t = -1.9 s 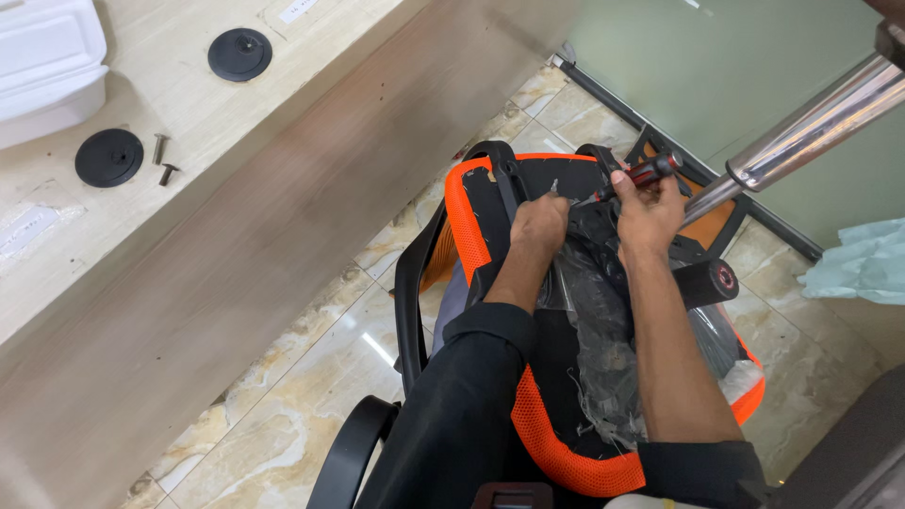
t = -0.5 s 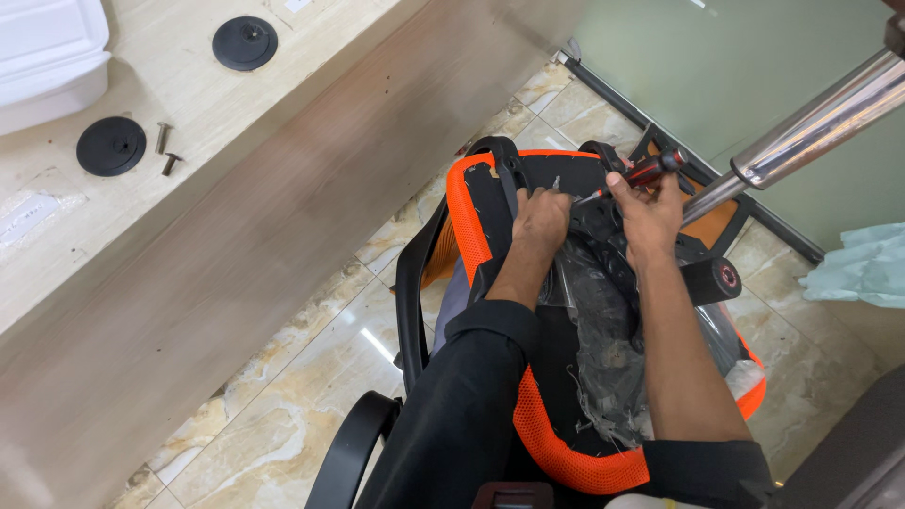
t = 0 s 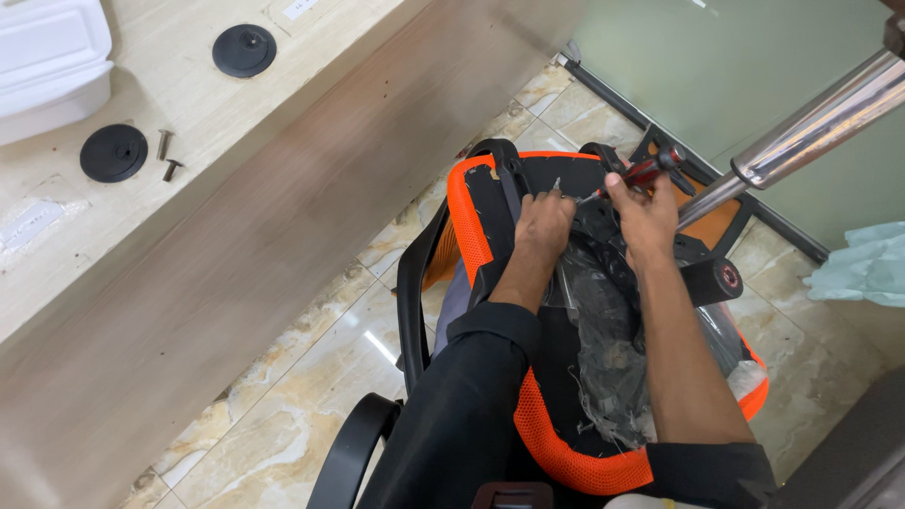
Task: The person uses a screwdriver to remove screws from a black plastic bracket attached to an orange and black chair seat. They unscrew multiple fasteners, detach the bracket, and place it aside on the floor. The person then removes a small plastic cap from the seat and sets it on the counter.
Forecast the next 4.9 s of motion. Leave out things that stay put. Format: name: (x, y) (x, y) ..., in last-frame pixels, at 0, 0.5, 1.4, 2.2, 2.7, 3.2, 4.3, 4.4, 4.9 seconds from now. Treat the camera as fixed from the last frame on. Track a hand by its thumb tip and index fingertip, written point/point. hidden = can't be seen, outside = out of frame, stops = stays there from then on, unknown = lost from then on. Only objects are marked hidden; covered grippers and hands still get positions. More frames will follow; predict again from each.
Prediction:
left hand: (560, 220)/(568, 209) (562, 218)/(570, 211) (578, 218)/(572, 213) (571, 218)/(572, 210) (574, 219)/(568, 209) (560, 214)/(569, 208) (562, 217)/(573, 206) (565, 213)/(574, 206) (572, 217)/(571, 207)
right hand: (611, 182)/(633, 167) (623, 198)/(644, 179) (626, 195)/(637, 181) (618, 183)/(641, 173) (621, 186)/(638, 175) (621, 191)/(632, 168) (607, 189)/(628, 169) (604, 184)/(623, 172) (610, 194)/(626, 171)

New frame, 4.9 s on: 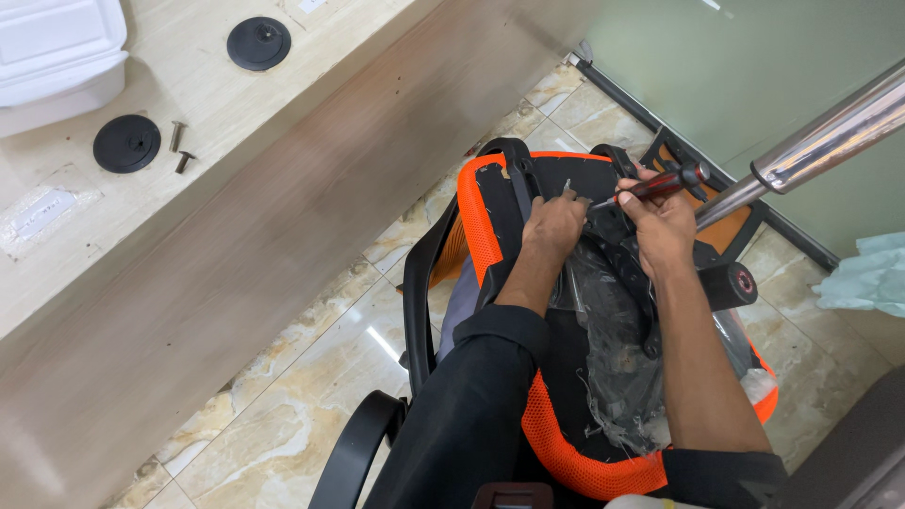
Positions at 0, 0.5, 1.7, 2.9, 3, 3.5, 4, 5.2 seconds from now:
right hand: (622, 197)/(639, 174) (615, 199)/(633, 170) (614, 196)/(628, 169) (621, 197)/(635, 174) (620, 190)/(633, 181) (608, 197)/(631, 169) (611, 189)/(644, 167) (609, 184)/(623, 172)

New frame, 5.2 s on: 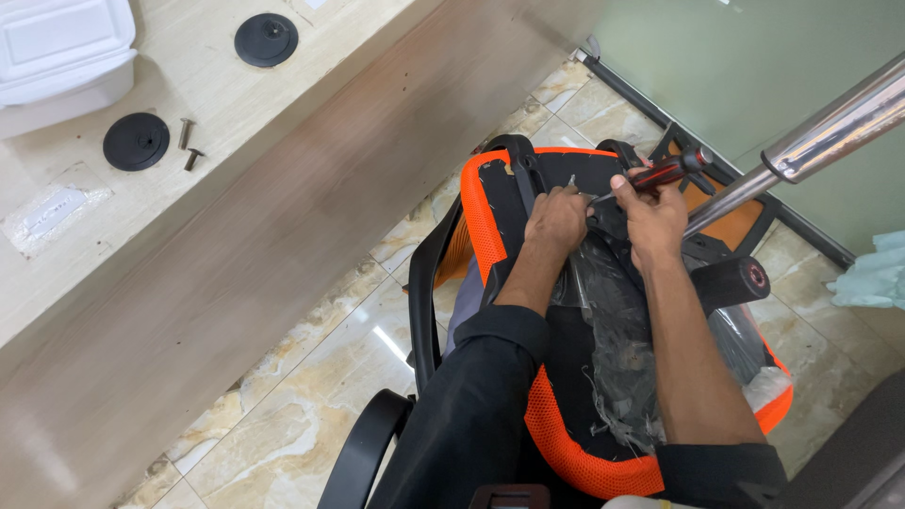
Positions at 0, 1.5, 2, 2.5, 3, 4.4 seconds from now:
left hand: (590, 210)/(589, 203) (587, 212)/(584, 206) (589, 218)/(581, 205) (574, 215)/(578, 204) stops
right hand: (616, 183)/(630, 171) (614, 190)/(648, 162) (615, 197)/(642, 172) (612, 193)/(634, 175) (613, 196)/(631, 182) (611, 195)/(636, 169)

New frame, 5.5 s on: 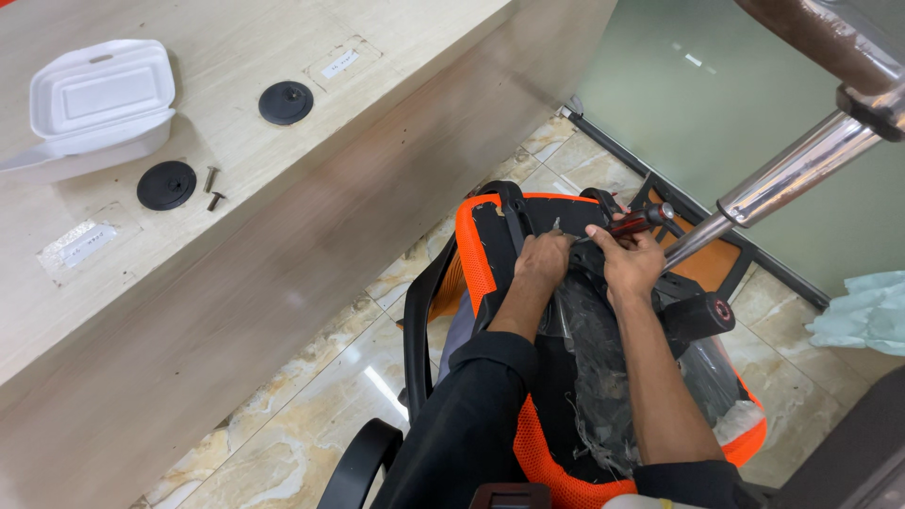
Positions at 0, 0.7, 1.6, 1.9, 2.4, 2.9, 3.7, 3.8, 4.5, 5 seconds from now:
right hand: (591, 231)/(614, 212) (581, 232)/(597, 216) (598, 212)/(609, 211) (579, 229)/(602, 212) (581, 225)/(596, 213) (596, 229)/(610, 209) (599, 225)/(613, 215) (597, 223)/(614, 211) (596, 226)/(613, 208) (586, 230)/(604, 210)

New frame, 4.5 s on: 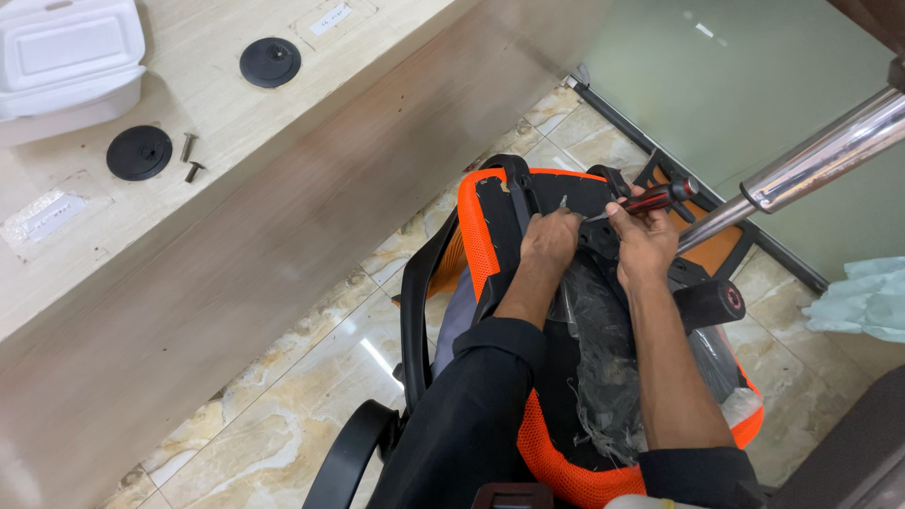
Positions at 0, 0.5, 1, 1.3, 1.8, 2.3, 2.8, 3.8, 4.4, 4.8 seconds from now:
right hand: (611, 208)/(631, 189) (600, 212)/(620, 192) (601, 210)/(619, 197) (604, 215)/(623, 186) (610, 211)/(628, 190) (606, 211)/(629, 193) (609, 199)/(636, 181) (627, 211)/(656, 191) (626, 202)/(647, 193) (625, 209)/(651, 182)

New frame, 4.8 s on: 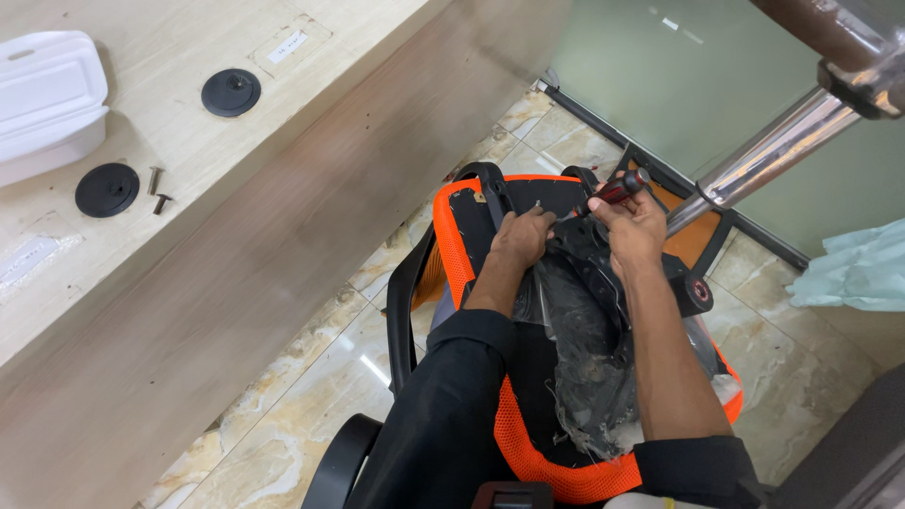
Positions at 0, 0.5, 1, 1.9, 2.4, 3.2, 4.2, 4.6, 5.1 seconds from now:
left hand: (551, 231)/(553, 223) (548, 235)/(558, 224) (545, 239)/(547, 230) (540, 236)/(547, 222) (537, 233)/(542, 222) (538, 239)/(540, 231) (537, 241)/(538, 233) (534, 236)/(548, 221) (540, 241)/(544, 228)
right hand: (593, 203)/(615, 174) (588, 205)/(607, 187) (589, 204)/(606, 186) (597, 210)/(610, 188) (587, 202)/(604, 188) (570, 209)/(588, 182) (584, 201)/(596, 193) (582, 211)/(602, 179) (574, 205)/(599, 178)

